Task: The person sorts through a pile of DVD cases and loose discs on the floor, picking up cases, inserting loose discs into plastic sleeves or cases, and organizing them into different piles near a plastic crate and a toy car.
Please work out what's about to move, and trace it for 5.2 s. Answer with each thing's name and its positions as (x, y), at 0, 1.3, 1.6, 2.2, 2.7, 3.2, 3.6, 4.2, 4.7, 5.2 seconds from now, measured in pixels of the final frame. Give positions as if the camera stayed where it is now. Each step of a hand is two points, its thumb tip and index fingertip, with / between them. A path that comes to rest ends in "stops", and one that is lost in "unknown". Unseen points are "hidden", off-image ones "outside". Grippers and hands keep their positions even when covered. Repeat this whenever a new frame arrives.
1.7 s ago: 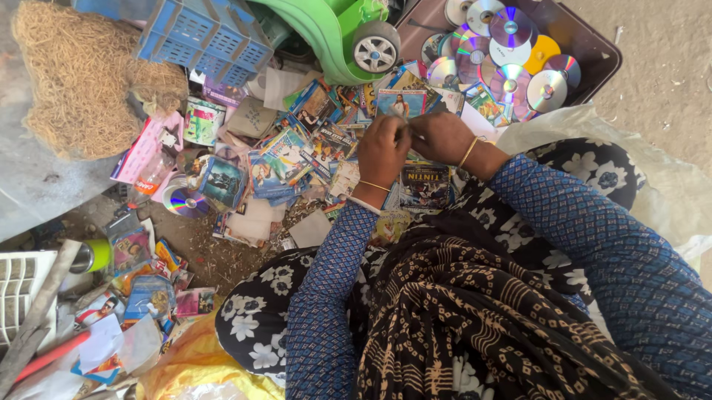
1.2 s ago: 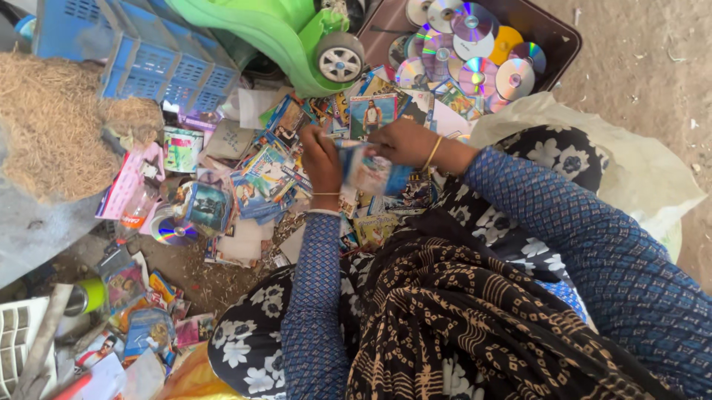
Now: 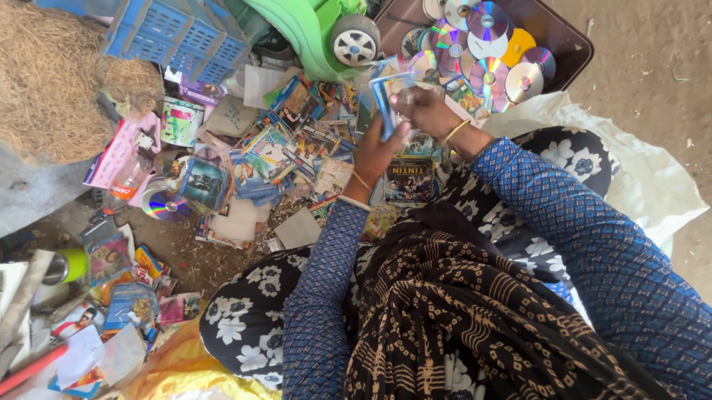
blue-bordered DVD cover: (389, 100) hidden outside (376, 82) (369, 130) (363, 173) stops
orange and blue movie cover: hidden hidden hidden hidden hidden (325, 136) (343, 132) (341, 118) (350, 82) (345, 115)
red and pink collage DVD cover: hidden hidden hidden hidden hidden hidden hidden hidden (312, 148) (266, 149)
crumpled clear plastic wrappers: hidden hidden (523, 7) (442, 74) (378, 110) (408, 101) (408, 113) (388, 105) (404, 77) (401, 86)
left hand: (394, 127)/(391, 110) (422, 173)/(402, 146) (421, 166)/(414, 148) (357, 92)/(348, 74) (394, 125)/(386, 97) (370, 130)/(372, 127) (349, 146)/(338, 155) (316, 123)/(315, 127) (275, 139)/(282, 148) (310, 127)/(312, 123)

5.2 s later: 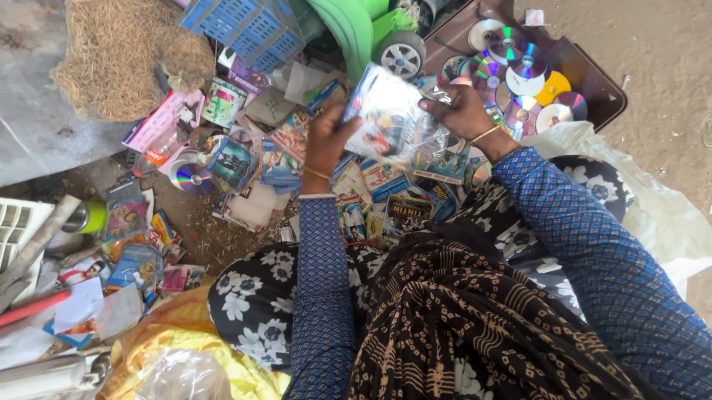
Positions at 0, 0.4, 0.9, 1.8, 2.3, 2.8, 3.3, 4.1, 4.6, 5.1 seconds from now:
orange and blue movie cover: (384, 113) (386, 115) (391, 105) (388, 130) (393, 92) (395, 105) (404, 133) (341, 108) (348, 100) (350, 100)
crumpled clear plastic wrappers: (439, 98) (430, 112) (446, 88) (427, 107) (452, 89) (428, 109) (413, 129) (379, 72) (413, 58) (389, 75)
clear plastic sleeve: hidden hidden hidden hidden hidden hidden hidden (333, 102) (260, 120) (354, 138)
left hand: (348, 119)/(349, 117) (363, 114)/(356, 118) (373, 123)/(378, 112) (378, 113)/(366, 103) (352, 112)/(339, 110) (391, 119)/(381, 101) (393, 121)/(389, 118) (324, 68)/(330, 63) (214, 105)/(209, 97) (348, 108)/(345, 109)
right hand: (423, 104)/(425, 102) (415, 127)/(418, 114) (430, 88)/(432, 86) (416, 127)/(419, 125) (423, 103)/(425, 93) (414, 121)/(413, 104) (412, 141)/(405, 126) (358, 91)/(370, 66) (382, 80)/(386, 72) (378, 82)/(381, 77)

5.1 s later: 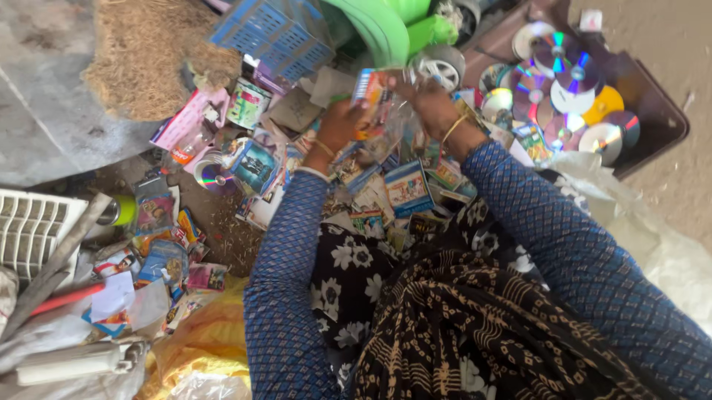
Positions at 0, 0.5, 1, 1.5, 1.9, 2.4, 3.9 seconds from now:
orange and blue movie cover: (370, 102) (378, 124) (432, 76) (447, 107) (457, 127) (449, 170) (449, 170)
silver disc: hidden hidden (408, 125) (405, 99) (402, 131) (390, 136) hidden
crumpled clear plastic wrappers: (409, 80) (422, 70) (477, 69) (473, 104) (470, 129) (435, 113) (489, 88)
clear plastic sleeve: (373, 139) (377, 126) (382, 112) (374, 99) (374, 116) hidden (418, 105)
left hand: (369, 110)/(366, 111) (367, 126)/(363, 119) (396, 114)/(397, 101) (378, 105)/(376, 105) (379, 120)/(372, 123) (380, 103)/(371, 109) (386, 101)/(382, 95)
right hand: (398, 86)/(402, 81) (407, 93)/(422, 57) (453, 78)/(462, 61) unknown

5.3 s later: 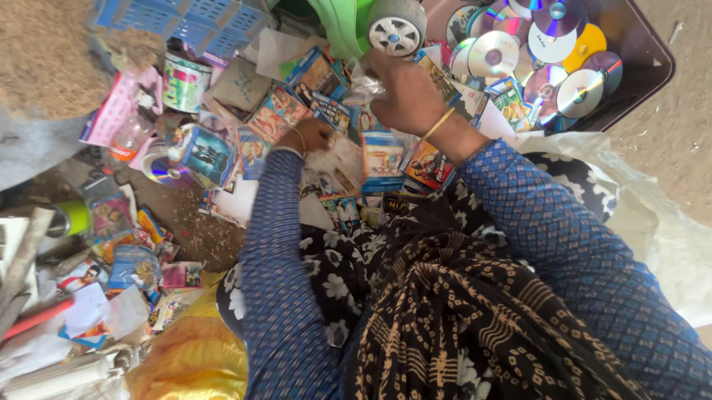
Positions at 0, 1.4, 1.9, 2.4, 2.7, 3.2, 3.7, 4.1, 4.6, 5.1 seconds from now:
cream cover with man's portrait: (336, 164) (317, 91) (337, 101) (335, 92) (352, 61) (354, 154) (360, 166) (381, 164) (340, 124) (347, 106)
crumpled clear plastic wrappers: (367, 86) (375, 79) (399, 61) (396, 58) (387, 79) (385, 99) (382, 103) (401, 93) (387, 88) (431, 47)
left hand: (329, 148)/(327, 140) (271, 80)/(261, 63) (318, 73)/(316, 62) (330, 68)/(313, 70) (371, 96)/(354, 52) (354, 81)/(350, 67) (339, 75)/(335, 73) (358, 88)/(358, 85) (352, 72)/(357, 68) (176, 91)/(172, 89)
right hand: (375, 100)/(367, 68) (360, 85)/(365, 60) (369, 74)/(372, 55) (371, 76)/(392, 41) (364, 111)/(361, 82) (378, 118)/(363, 100) (382, 123)/(367, 106) (401, 105)/(381, 90) (369, 96)/(374, 95) (404, 73)/(428, 46)

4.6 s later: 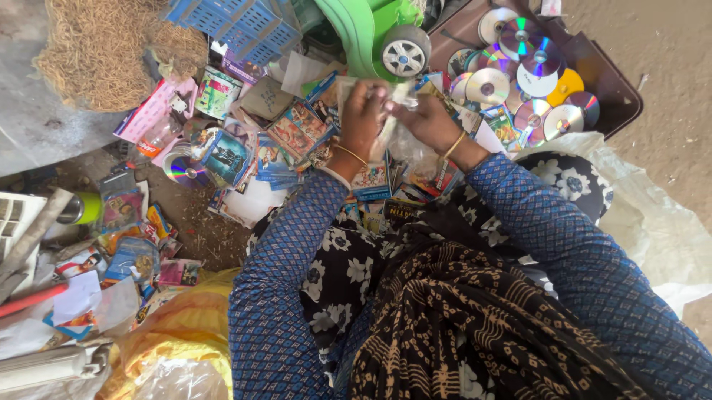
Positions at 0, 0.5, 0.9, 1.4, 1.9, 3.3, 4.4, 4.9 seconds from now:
cream cover with man's portrait: (373, 120) (378, 107) (423, 107) (393, 130) (409, 82) (372, 158) (362, 152) (362, 152)
pinkish-purple disc: hidden (366, 141) (334, 144) (300, 148) (300, 148) (300, 148) (331, 131) (362, 79)
crumpled clear plastic wrappers: (406, 104) (446, 73) (455, 128) (407, 112) (450, 94) (489, 60) (400, 124) (415, 95)
clear plastic sleeve: hidden (282, 112) (343, 78) (372, 151) hidden hidden hidden hidden
left hand: (376, 89)/(380, 87) (212, 96)/(209, 94) (302, 68)/(289, 53) (384, 119)/(396, 98) (354, 199)/(343, 189) (359, 136)/(356, 137) (315, 125)/(316, 124) (329, 76)/(327, 91)
right hand: (390, 110)/(393, 110) (423, 92)/(443, 73) (423, 116)/(438, 85) (382, 130)/(386, 76) (438, 59)/(455, 40) (475, 75)/(472, 47) (419, 134)/(390, 110) (393, 108)/(403, 83)

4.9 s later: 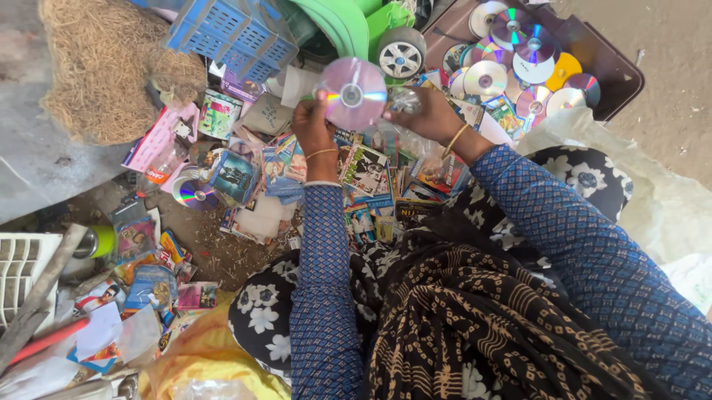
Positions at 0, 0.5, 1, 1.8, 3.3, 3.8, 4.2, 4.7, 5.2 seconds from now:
red and pink collage DVD cover: (300, 140) (300, 140) (300, 140) (300, 140) (337, 71) (349, 73) (370, 114) (381, 131) (362, 119)
pinkish-purple disc: (352, 94) (404, 144) (425, 161) (476, 83) hidden hidden hidden hidden hidden
crumpled clear plastic wrappers: (405, 103) (421, 116) (437, 105) (495, 41) (406, 97) (430, 76) (409, 93) (414, 111) (415, 108)
left hand: (320, 94)/(320, 108) (283, 143)/(281, 141) (397, 125)/(402, 115) (449, 122)/(449, 126) (312, 98)/(315, 93) (313, 84)/(304, 100) (356, 123)/(346, 123) (388, 123)/(377, 88) (333, 83)/(323, 61)
right hand: (385, 119)/(392, 93) (418, 130)/(423, 106) (423, 112)/(437, 95) (468, 44)/(506, 14) (412, 114)/(404, 87) (404, 96)/(427, 42) (391, 124)/(401, 56) (395, 125)/(392, 101) (399, 122)/(394, 101)

